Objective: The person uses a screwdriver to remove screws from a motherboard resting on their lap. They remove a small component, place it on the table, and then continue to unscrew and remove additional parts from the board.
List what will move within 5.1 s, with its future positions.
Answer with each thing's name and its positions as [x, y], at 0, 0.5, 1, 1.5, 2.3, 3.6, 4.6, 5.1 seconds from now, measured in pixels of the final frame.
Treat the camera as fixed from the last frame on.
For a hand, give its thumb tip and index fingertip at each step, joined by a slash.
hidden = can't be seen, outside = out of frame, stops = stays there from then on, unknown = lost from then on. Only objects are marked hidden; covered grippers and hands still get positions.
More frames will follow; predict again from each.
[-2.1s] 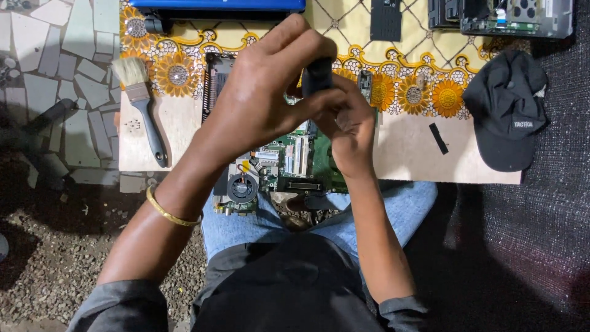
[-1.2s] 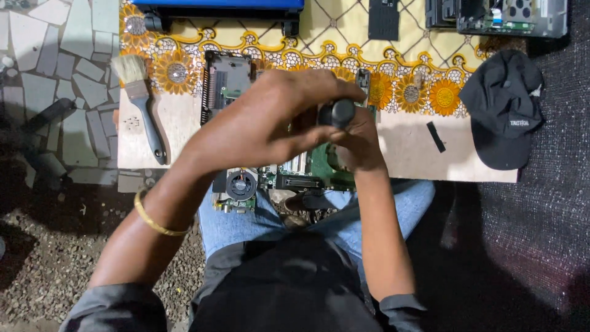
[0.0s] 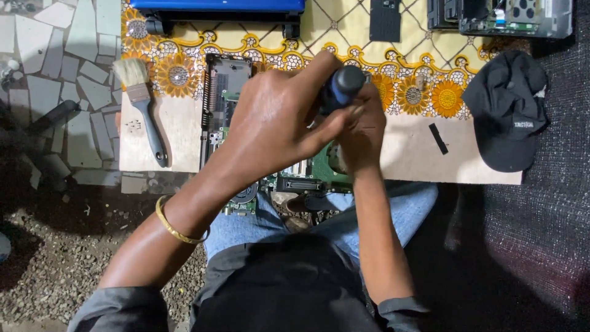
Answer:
blue-handled screwdriver: [341, 89] [307, 76] [212, 111] [208, 109] [182, 102] [247, 104] [241, 98] [227, 103]
small wireless card with white label: hidden hidden [298, 116] [295, 117] [322, 86] [352, 30] stops
left hand: [357, 109]/[335, 89] [336, 96]/[306, 77] [198, 105]/[198, 95] [185, 97]/[186, 93] [150, 92]/[153, 90] [243, 99]/[240, 86] [226, 90]/[225, 84] [204, 93]/[203, 87]
right hand: [326, 111]/[342, 100] [346, 119]/[350, 106] [305, 125]/[308, 122] [292, 131]/[298, 107] [314, 92]/[336, 75] [357, 89]/[360, 94] [342, 116]/[346, 110] [399, 124]/[401, 119]

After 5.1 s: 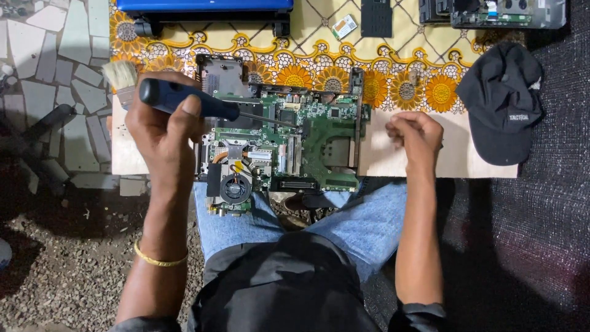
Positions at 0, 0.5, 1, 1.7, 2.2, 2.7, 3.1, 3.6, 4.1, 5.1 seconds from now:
blue-handled screwdriver: [214, 107] [195, 112] [166, 130] [189, 182] [176, 179] [180, 182] [180, 186] [140, 209] [121, 118] [226, 150]
left hand: [190, 98]/[190, 91] [169, 104]/[172, 98] [133, 129]/[135, 121] [187, 216]/[176, 186] [175, 219]/[167, 186] [178, 221]/[171, 190] [175, 224]/[172, 195] [101, 237]/[124, 208] [138, 108]/[152, 100] [213, 125]/[247, 143]
right hand: [393, 122]/[394, 117] [458, 137]/[459, 135] [465, 163]/[456, 170] [344, 185]/[334, 199] [343, 187]/[332, 199] [340, 187]/[327, 200] [344, 186]/[332, 199] [282, 220]/[278, 234] [276, 193]/[278, 167] [273, 189]/[276, 173]

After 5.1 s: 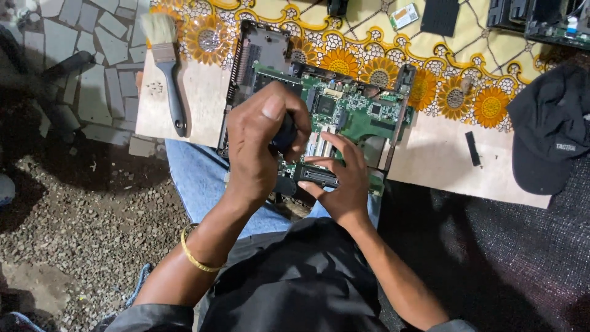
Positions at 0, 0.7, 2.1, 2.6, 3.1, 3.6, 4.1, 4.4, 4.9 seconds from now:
blue-handled screwdriver: [283, 132] [284, 137] hidden hidden hidden hidden hidden [331, 149] [315, 136]
left hand: [279, 102]/[304, 128] [282, 103]/[306, 131] [333, 199]/[338, 156] [359, 224]/[326, 181] [322, 171]/[355, 159] [352, 154]/[332, 156] [330, 178]/[333, 161] [361, 167]/[327, 120] [340, 163]/[295, 134]
right hand: [300, 178]/[306, 161] [301, 178]/[307, 161] [321, 175]/[338, 149] [333, 175]/[345, 168] [308, 188]/[327, 128] [318, 180]/[343, 99] [346, 155]/[327, 142] [328, 153]/[336, 131] [309, 170]/[321, 137]

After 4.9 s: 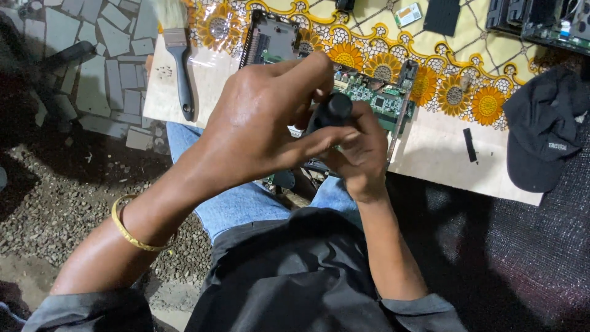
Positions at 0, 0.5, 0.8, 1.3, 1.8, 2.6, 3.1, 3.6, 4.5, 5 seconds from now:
blue-handled screwdriver: [332, 113] [334, 103] [334, 101] [332, 97] [328, 98] [333, 104] [334, 104] [334, 105] [338, 107] [336, 111]
left hand: [358, 133]/[318, 103] [361, 114]/[323, 96] [358, 112]/[320, 97] [354, 108]/[319, 87] [349, 108]/[314, 91] [353, 112]/[328, 88] [351, 111]/[328, 87] [353, 112]/[327, 89] [356, 115]/[331, 90] [356, 116]/[335, 92]
right hand: [322, 149]/[334, 118] [328, 126]/[339, 109] [329, 130]/[338, 108] [327, 124]/[339, 104] [324, 125]/[337, 103] [327, 127]/[342, 109] [328, 125]/[342, 108] [328, 127]/[343, 111] [331, 124]/[345, 113] [329, 127]/[344, 115]

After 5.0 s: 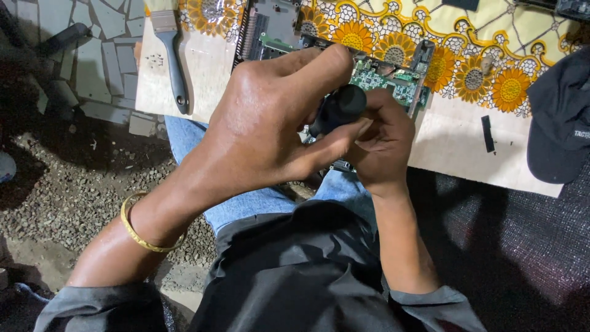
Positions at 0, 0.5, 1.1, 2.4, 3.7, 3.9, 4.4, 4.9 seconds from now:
blue-handled screwdriver: [339, 109] [338, 108] [345, 155] [322, 167] [332, 173] [314, 150] [330, 152] [331, 136]
left hand: [362, 122]/[337, 93] [361, 126]/[335, 93] [367, 171]/[358, 135] [327, 190]/[345, 151] [337, 188]/[373, 160] [355, 162]/[311, 141] [336, 172]/[365, 129] [342, 157]/[367, 112]
right hand: [332, 124]/[349, 110] [332, 127]/[348, 109] [328, 171]/[347, 117] [316, 172]/[312, 137] [327, 140]/[315, 132] [335, 144]/[320, 128] [324, 133]/[318, 110] [331, 120]/[318, 125]

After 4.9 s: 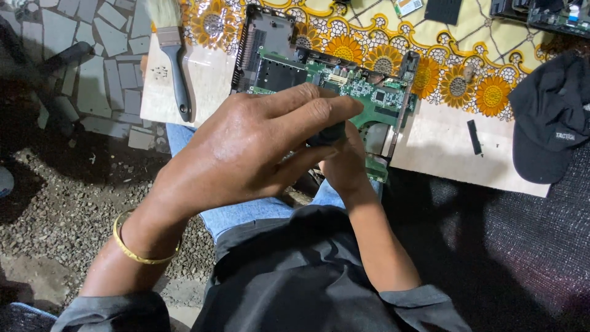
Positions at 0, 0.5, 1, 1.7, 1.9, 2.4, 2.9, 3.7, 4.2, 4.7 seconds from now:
blue-handled screwdriver: [326, 135] [288, 82] [280, 80] [288, 108] [291, 121] [282, 125] [271, 129] [281, 90] [281, 64] [295, 58]
left hand: [336, 147]/[357, 105] [300, 91]/[305, 31] [297, 88]/[297, 38] [283, 117]/[306, 72] [283, 121]/[316, 95] [287, 133]/[303, 106] [307, 122]/[259, 114] [321, 114]/[274, 55] unknown
right hand: [326, 123]/[314, 128] [285, 111]/[288, 105] [279, 113]/[281, 104] [286, 124]/[281, 117] [285, 128]/[281, 120] [281, 148]/[279, 99] [266, 135]/[280, 104] [293, 99]/[295, 77] [285, 71]/[295, 55] [289, 70]/[315, 30]

